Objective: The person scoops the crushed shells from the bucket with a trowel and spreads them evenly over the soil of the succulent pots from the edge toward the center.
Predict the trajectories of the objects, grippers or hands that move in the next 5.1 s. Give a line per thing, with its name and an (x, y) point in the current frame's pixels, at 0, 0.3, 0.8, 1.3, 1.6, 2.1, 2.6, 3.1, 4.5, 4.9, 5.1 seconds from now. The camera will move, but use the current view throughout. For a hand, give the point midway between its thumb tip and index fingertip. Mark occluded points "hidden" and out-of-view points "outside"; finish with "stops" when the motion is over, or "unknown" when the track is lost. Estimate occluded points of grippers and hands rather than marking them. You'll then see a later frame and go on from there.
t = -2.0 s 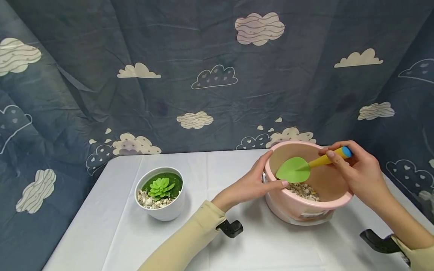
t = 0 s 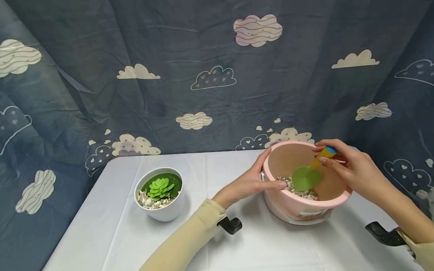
green trowel with yellow handle: (314, 166) (314, 158) (309, 161) (314, 168) (314, 169) (311, 175) (308, 176) (302, 178) (305, 180) (300, 179) (299, 178)
right hand: (323, 154) (324, 146) (316, 153) (318, 155) (318, 151) (311, 152) (306, 154) (298, 154) (304, 157) (303, 155) (302, 154)

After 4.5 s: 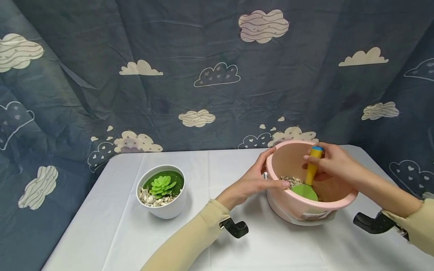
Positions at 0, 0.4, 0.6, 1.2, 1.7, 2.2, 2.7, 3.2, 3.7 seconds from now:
green trowel with yellow handle: (309, 181) (305, 180) (303, 178) (304, 172) (315, 169) (325, 173) (334, 171) (338, 168) (337, 168)
right hand: (309, 157) (307, 154) (307, 153) (312, 148) (331, 145) (347, 150) (366, 153) (374, 153) (374, 154)

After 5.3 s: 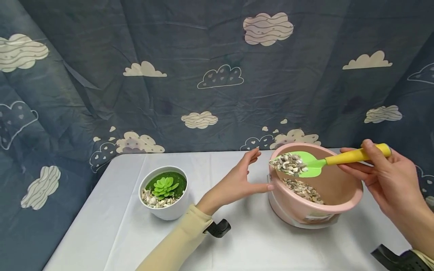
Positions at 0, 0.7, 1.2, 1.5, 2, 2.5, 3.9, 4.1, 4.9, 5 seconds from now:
green trowel with yellow handle: (328, 160) (310, 159) (297, 158) (287, 156) (268, 157) (255, 162) (210, 167) (205, 167) (189, 165) (189, 165)
left hand: (271, 165) (251, 165) (228, 165) (214, 170) (184, 175) (161, 181) (162, 186) (162, 186) unknown
right hand: (368, 144) (347, 142) (333, 141) (324, 140) (303, 140) (286, 145) (236, 150) (231, 150) (210, 146) (209, 145)

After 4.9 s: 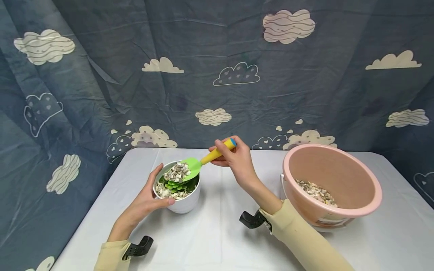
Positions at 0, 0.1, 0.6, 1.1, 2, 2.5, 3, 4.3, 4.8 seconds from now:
green trowel with yellow handle: (203, 161) (202, 161) (197, 161) (195, 161) (195, 160) (197, 160) (196, 161) (202, 170) (203, 170)
right hand: (224, 143) (223, 142) (215, 142) (211, 141) (211, 139) (215, 140) (213, 142) (225, 157) (227, 157)

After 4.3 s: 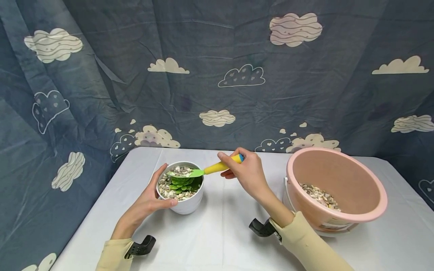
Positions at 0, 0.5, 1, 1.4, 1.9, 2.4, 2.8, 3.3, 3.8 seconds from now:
green trowel with yellow handle: (205, 171) (207, 171) (214, 163) (213, 159) (212, 159) (213, 162) (219, 165) (223, 168) (228, 169)
right hand: (229, 159) (231, 159) (235, 152) (235, 152) (232, 157) (234, 165) (237, 163) (245, 162) (257, 166)

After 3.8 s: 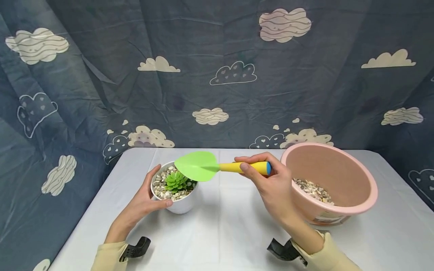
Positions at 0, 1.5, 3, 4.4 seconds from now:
green trowel with yellow handle: (221, 167) (307, 159) (339, 165) (330, 161)
left hand: (173, 181) (207, 175) (282, 181) (303, 165)
right hand: (249, 163) (347, 155) (365, 158) (339, 152)

